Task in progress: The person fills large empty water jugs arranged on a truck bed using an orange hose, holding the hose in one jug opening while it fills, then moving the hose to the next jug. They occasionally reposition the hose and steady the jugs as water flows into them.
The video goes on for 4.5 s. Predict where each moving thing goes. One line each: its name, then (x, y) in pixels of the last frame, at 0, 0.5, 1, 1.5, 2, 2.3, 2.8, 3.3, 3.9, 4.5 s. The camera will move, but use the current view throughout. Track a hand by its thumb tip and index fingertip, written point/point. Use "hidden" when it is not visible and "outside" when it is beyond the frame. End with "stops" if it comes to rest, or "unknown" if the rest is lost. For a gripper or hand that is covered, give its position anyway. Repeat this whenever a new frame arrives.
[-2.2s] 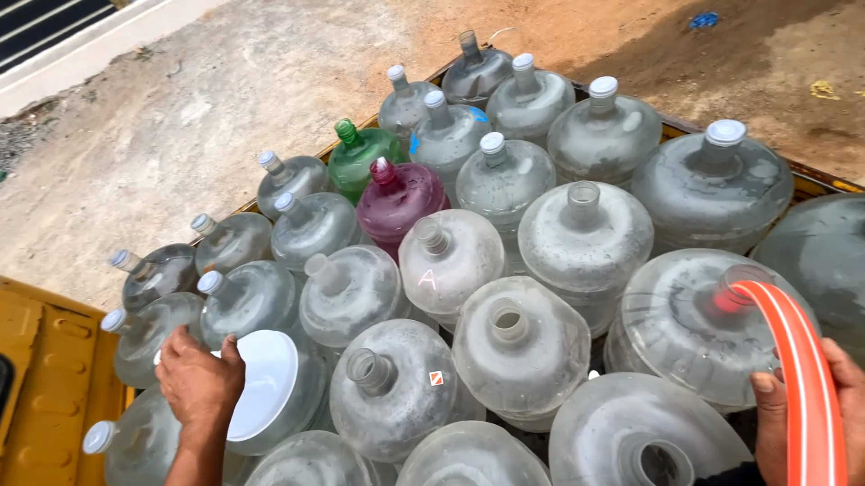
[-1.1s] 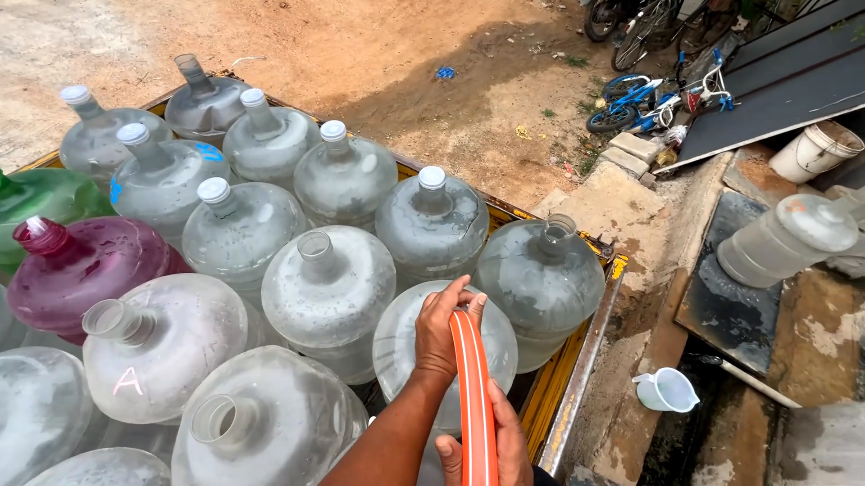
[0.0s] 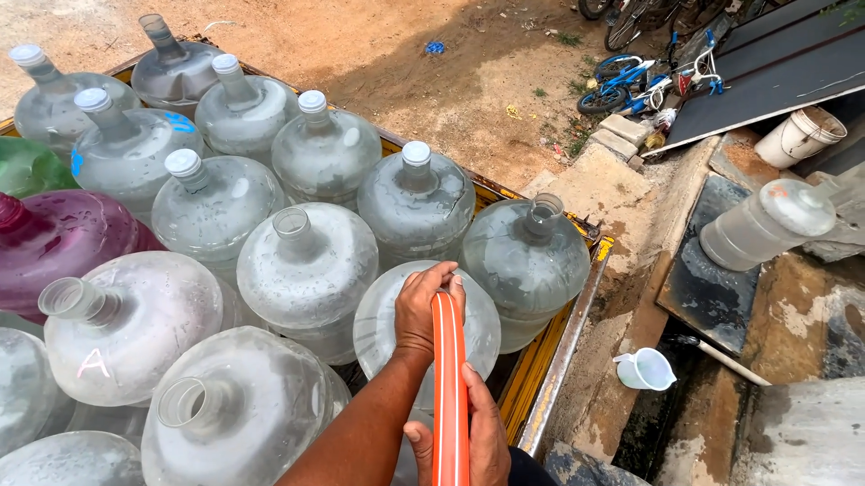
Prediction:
left hand: (457, 279)/(454, 268) (462, 278)/(457, 264) (469, 279)/(461, 268) (478, 286)/(462, 277) (470, 285)/(462, 277) stops

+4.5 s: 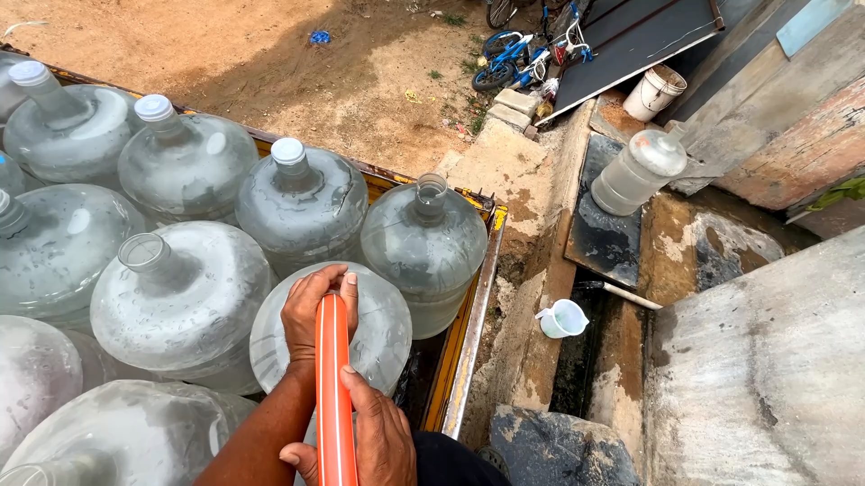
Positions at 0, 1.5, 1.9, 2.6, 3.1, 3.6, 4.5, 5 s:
orange hose with white stripes: (334, 387) (348, 400) (358, 379) (358, 347) (351, 339) (356, 340) (380, 301) (357, 302)
right hand: (289, 451)/(353, 369) (290, 455)/(357, 367) (311, 402)/(360, 328) (316, 346)/(347, 304) (313, 347)/(350, 308) (315, 349)/(349, 307) (380, 285)/(374, 269) unknown

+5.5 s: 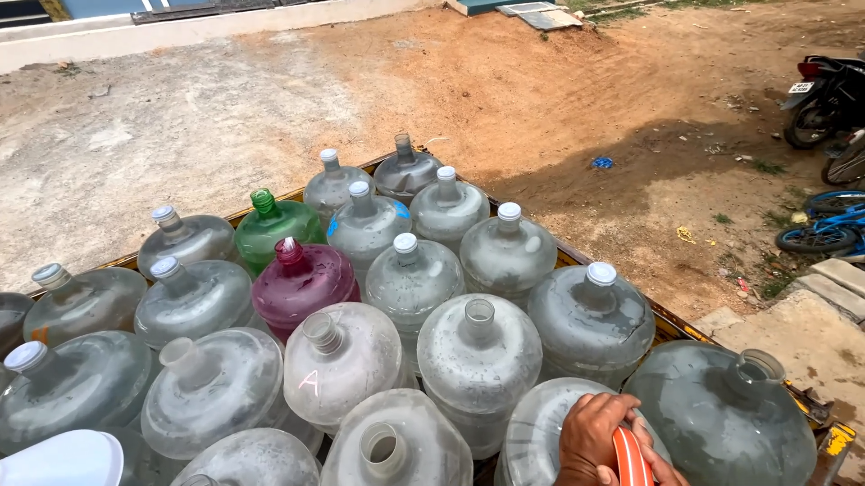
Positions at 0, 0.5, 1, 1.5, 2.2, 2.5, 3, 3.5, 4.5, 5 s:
orange hose with white stripes: (631, 458) (629, 462) (626, 453) (624, 460) (629, 473) (628, 473) (629, 478) outside outside outside
left hand: (642, 428)/(633, 403) (618, 437)/(620, 399) (486, 485)/(495, 470) (494, 485)/(485, 473) outside/(482, 477) outside/(485, 474) outside/(486, 475) (541, 450)/(531, 426) (666, 430)/(639, 434) (670, 431)/(640, 434)

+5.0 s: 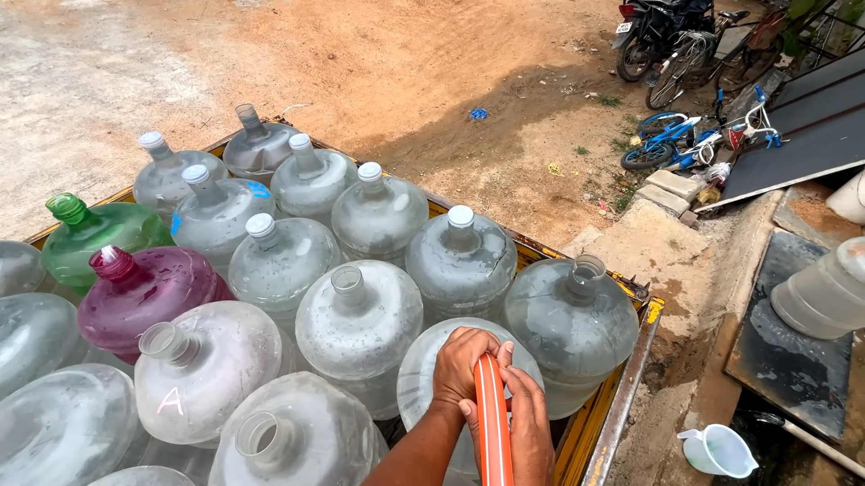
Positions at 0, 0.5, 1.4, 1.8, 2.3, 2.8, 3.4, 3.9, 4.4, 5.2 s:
orange hose with white stripes: (492, 418) (493, 419) (495, 418) (495, 417) (491, 413) (495, 397) (467, 452) (459, 424) (474, 366) (481, 420)
left hand: (514, 347)/(492, 358) (514, 354)/(493, 357) (521, 357)/(495, 358) (522, 350)/(494, 361) (502, 374)/(491, 354) (510, 384)/(494, 366) (475, 388)/(480, 390) (472, 375)/(472, 388) unknown
right hand: (461, 405)/(504, 363) (466, 398)/(520, 349) (477, 399)/(523, 344) (482, 416)/(549, 362) (512, 406)/(522, 392) (513, 415)/(507, 400) outside/(488, 458) (478, 382)/(476, 358) (474, 373)/(472, 339) (434, 389)/(478, 362)

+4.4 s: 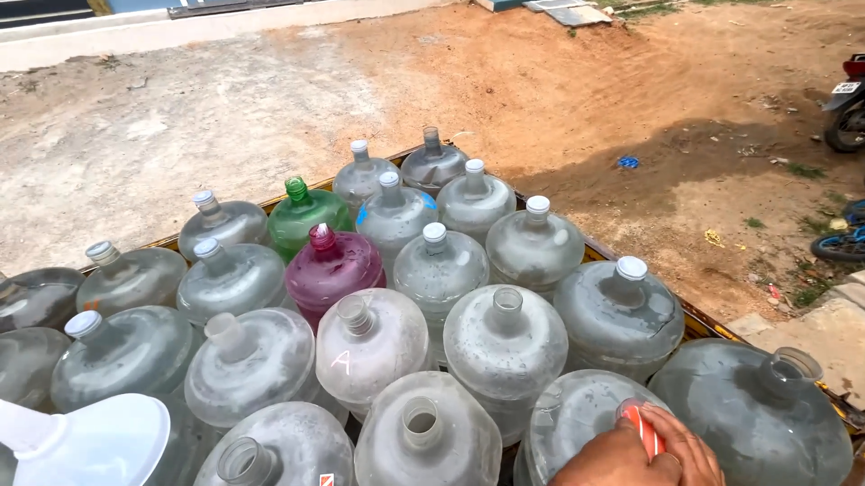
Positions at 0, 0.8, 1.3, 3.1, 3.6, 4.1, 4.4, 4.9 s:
orange hose with white stripes: (649, 439) outside outside hidden hidden (601, 442) outside outside
right hand: (647, 446)/(651, 411) (622, 450)/(675, 439) (626, 449)/(675, 440) unknown

